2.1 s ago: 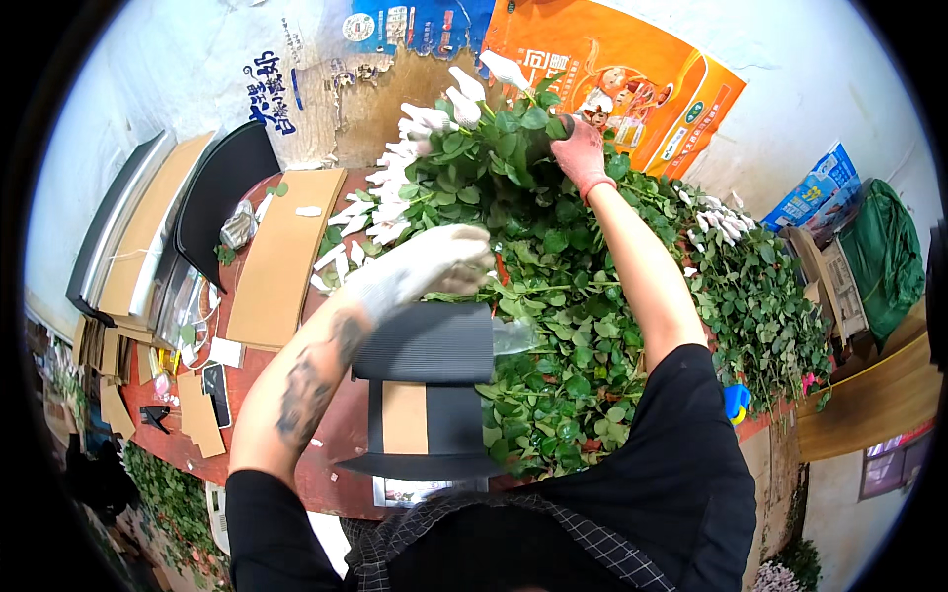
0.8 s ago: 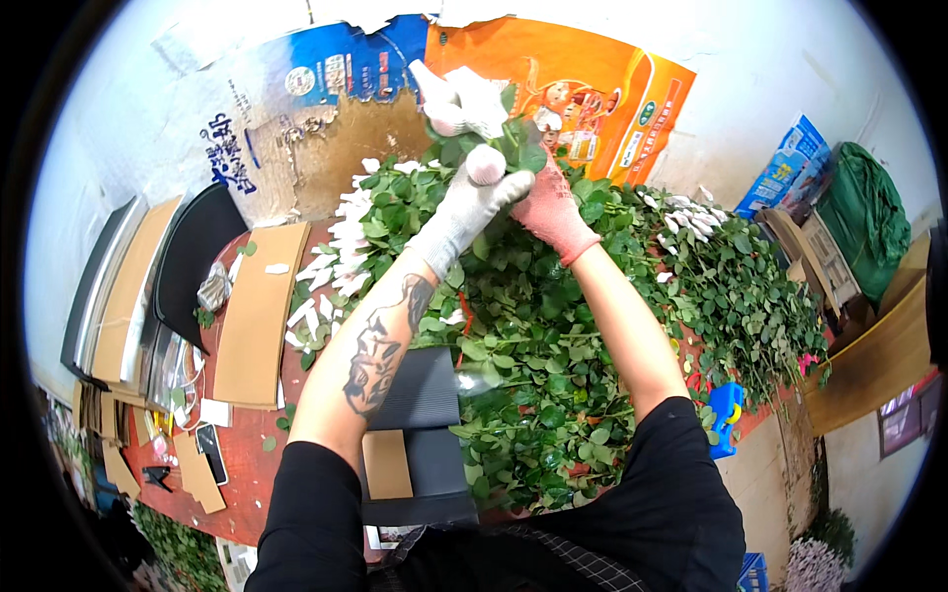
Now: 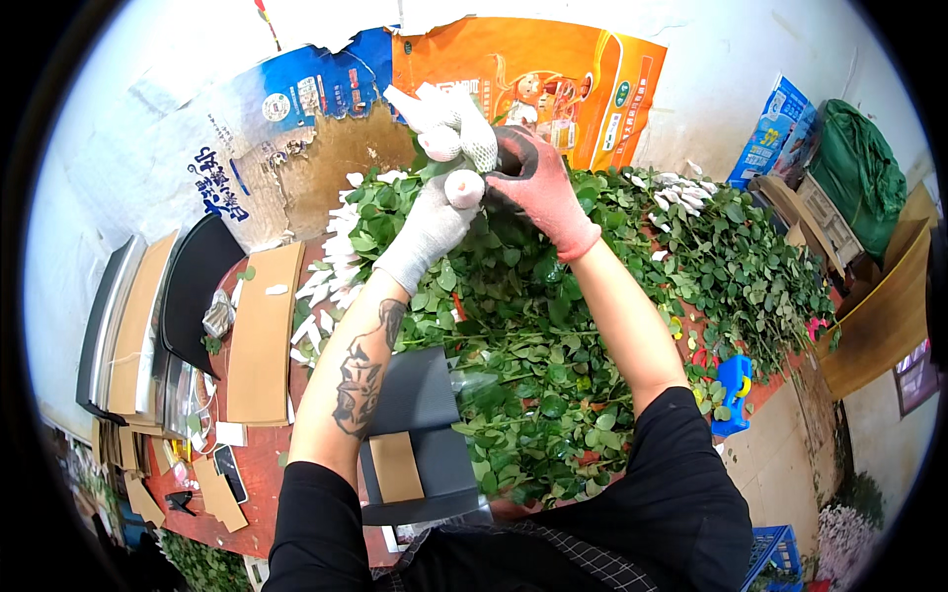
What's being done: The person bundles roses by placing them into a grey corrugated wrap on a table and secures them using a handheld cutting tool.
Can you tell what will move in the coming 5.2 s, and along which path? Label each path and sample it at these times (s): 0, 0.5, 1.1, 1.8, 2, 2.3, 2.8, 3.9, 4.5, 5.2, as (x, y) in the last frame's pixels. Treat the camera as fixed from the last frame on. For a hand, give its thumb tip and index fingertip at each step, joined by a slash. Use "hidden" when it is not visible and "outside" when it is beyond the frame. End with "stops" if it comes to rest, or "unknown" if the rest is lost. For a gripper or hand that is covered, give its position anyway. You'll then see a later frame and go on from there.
bunch of pink roses: (467, 160) (445, 191) (408, 234) (402, 261) (407, 262) (409, 255) (415, 277) (530, 191) (655, 158) (442, 298)
left hand: (471, 204)/(471, 180) (394, 245)/(398, 213) (402, 226)/(398, 226) (403, 252)/(393, 248) (401, 237)/(393, 236) (411, 223)/(410, 226) (410, 215)/(416, 217) (395, 225)/(407, 209) (382, 338)/(384, 321) (372, 299)/(379, 296)
right hand: (484, 174)/(486, 143) (482, 155)/(485, 140) (422, 211)/(425, 199) (412, 231)/(414, 215) (415, 240)/(416, 217) (420, 235)/(427, 221) (440, 279)/(439, 263) (510, 184)/(504, 175) (589, 189)/(592, 158) (448, 297)/(433, 266)

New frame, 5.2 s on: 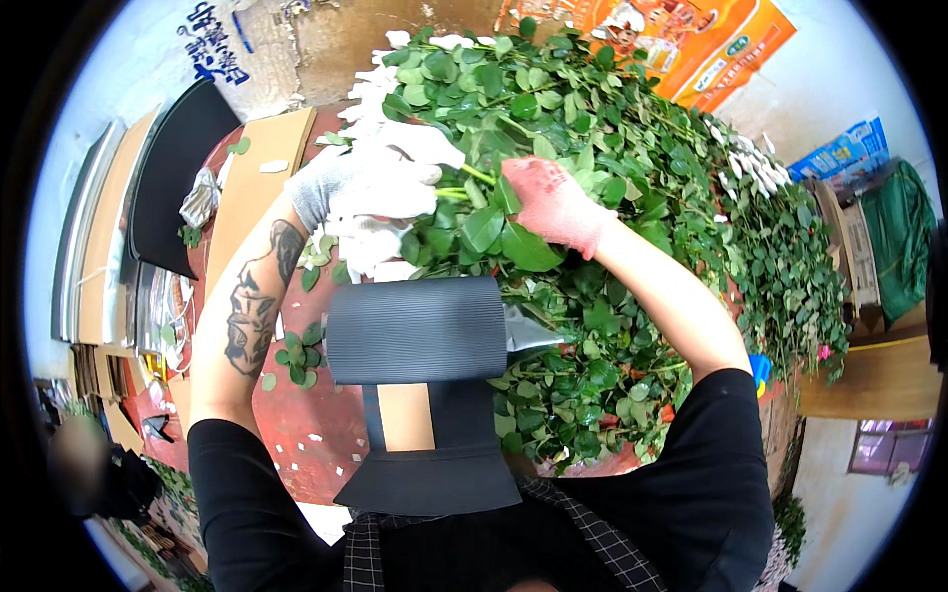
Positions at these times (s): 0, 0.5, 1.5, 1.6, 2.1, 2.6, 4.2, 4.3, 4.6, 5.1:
bunch of pink roses: (496, 215) (599, 113) hidden hidden (485, 418) (453, 428) (456, 419) (456, 420) (453, 409) (453, 406)
left hand: (396, 201)/(406, 196) (399, 274)/(394, 263) (232, 239)/(267, 214) (238, 259)/(266, 234) (314, 452)/(320, 432) (371, 456)/(369, 426) (393, 432)/(392, 415) (393, 432)/(391, 416) (391, 429)/(388, 417) (367, 430)/(367, 427)
right hand: (504, 214)/(489, 168) (614, 115)/(606, 81) unknown

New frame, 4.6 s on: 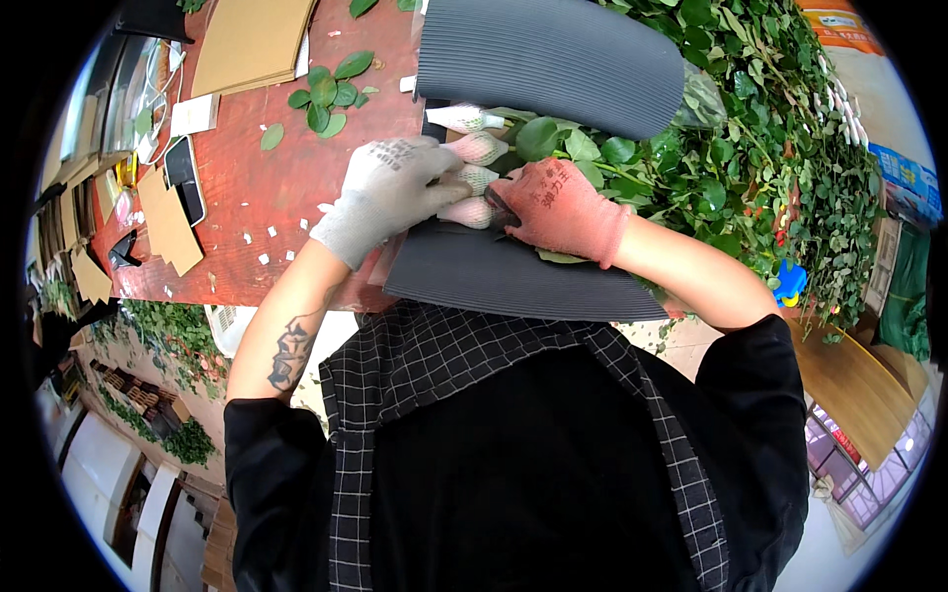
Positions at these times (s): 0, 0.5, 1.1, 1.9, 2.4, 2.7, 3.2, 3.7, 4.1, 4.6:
bunch of pink roses: (548, 175) (545, 173) (545, 173) (548, 159) (576, 168) (551, 166) (552, 171) (550, 191) stops
white mesh bud sleeve: (468, 213) (468, 213) (460, 213) (325, 136) stops
white mesh bud sleeve: (474, 179) (459, 178) (458, 177) hidden hidden (465, 178) (398, 174) (327, 174) stops
white mesh bud sleeve: (474, 148) (474, 148) (474, 148) (474, 148) (474, 148) (474, 148) (474, 148) (474, 148) (463, 154) (369, 122)
left hand: (455, 187)/(452, 171) (418, 185)/(414, 183) (438, 216)/(434, 205) (467, 228)/(473, 210) (478, 222)/(468, 216) (438, 180)/(444, 167) (436, 191)/(446, 176) (462, 222)/(471, 209) (434, 154)/(444, 141) (353, 150)/(370, 132)
right hand: (508, 224)/(511, 201) (507, 223)/(509, 202) (510, 226)/(504, 203) (515, 228)/(495, 195) (517, 188)/(508, 159) (505, 197)/(489, 163) (506, 194)/(492, 175) (500, 176)/(500, 145) (509, 178)/(499, 150) (507, 173)/(492, 147)

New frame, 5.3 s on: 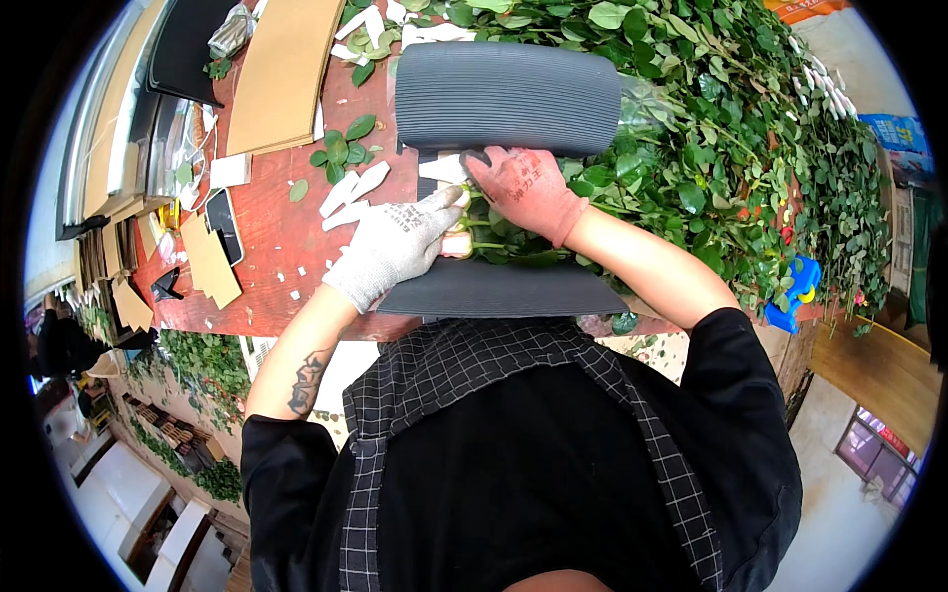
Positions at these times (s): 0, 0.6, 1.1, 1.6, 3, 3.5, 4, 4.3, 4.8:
bunch of pink roses: (533, 219) (529, 220) (520, 227) (513, 230) (557, 217) stops
single pink rose: hidden hidden hidden hidden (558, 42) (634, 18) (560, 10) outside outside
white mesh bud sleeve: (444, 169) (453, 164) (448, 166) (338, 195) stops
white mesh bud sleeve: hidden hidden hidden hidden (444, 33) outside outside outside outside
left hand: (442, 232)/(461, 204) (433, 173)/(439, 155) (414, 174)/(414, 167) (346, 188)/(344, 169) (464, 240)/(459, 181) (461, 239)/(459, 182) (464, 235)/(462, 182) (462, 180)/(467, 145) (533, 6)/outside
right hand: (494, 188)/(477, 159) (501, 183)/(488, 158) (495, 176)/(486, 162) (487, 177)/(479, 161) (598, 56)/(593, 48) (692, 67)/(685, 39) (600, 18)/(589, 6) (653, 16)/outside (691, 30)/outside

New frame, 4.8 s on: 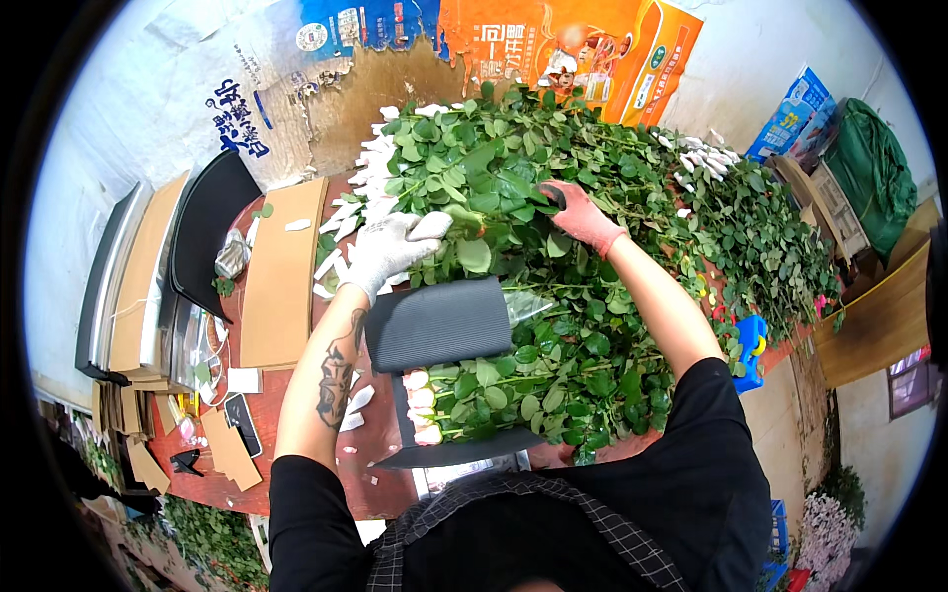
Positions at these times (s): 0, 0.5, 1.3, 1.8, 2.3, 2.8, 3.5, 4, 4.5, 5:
single pink rose: (496, 207) (463, 213) (621, 97) (536, 193) (548, 223) (504, 220) (487, 318) (685, 167) (685, 216) (456, 364)
white mesh bud sleeve: (430, 226) (417, 207) (607, 61) (469, 213) (474, 232) (413, 229) (463, 319) (291, 362) (274, 386) (274, 386)
left hand: (436, 251)/(426, 219) (430, 228)/(419, 199) (414, 245)/(405, 214) (530, 231)/(535, 217) (533, 235)/(533, 214) (464, 225)/(461, 208) (445, 345)/(439, 327) (263, 375)/(270, 369) (321, 406)/(320, 410) (438, 419)/(428, 386)
right hand: (550, 214)/(537, 188) (491, 200)/(490, 166) (647, 106)/(639, 83) (555, 199)/(564, 155) (567, 235)/(569, 204) (667, 192)/(674, 172) (512, 312)/(492, 280) (709, 158)/(709, 126) (701, 215)/(678, 162) (466, 375)/(447, 361)

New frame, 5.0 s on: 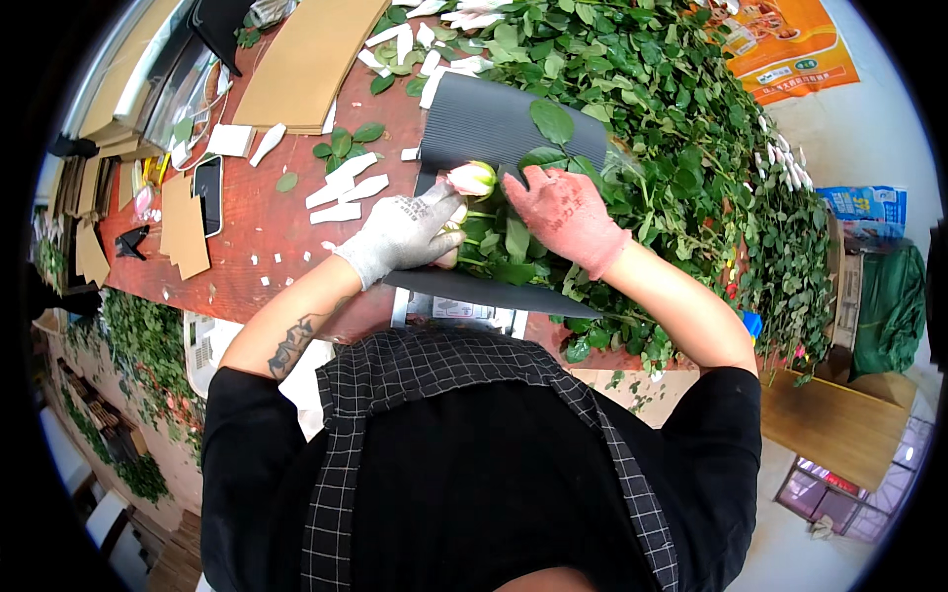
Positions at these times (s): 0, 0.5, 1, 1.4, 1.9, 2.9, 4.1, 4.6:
single pink rose: (518, 185) (490, 185) (492, 184) (494, 187) (503, 190) (486, 187) stops
left hand: (459, 240)/(460, 198) (460, 251)/(464, 200) (456, 254)/(460, 207) (457, 248)/(461, 212) (451, 232)/(465, 204) (443, 250)/(455, 220) (435, 244)/(457, 211) (422, 238)/(448, 233)
right hand: (524, 202)/(510, 177) (496, 204)/(480, 179) (493, 196)/(479, 175) (495, 201)/(480, 181) (511, 202)/(502, 188) (491, 209)/(472, 184) (482, 217)/(471, 197) (475, 240)/(474, 217)

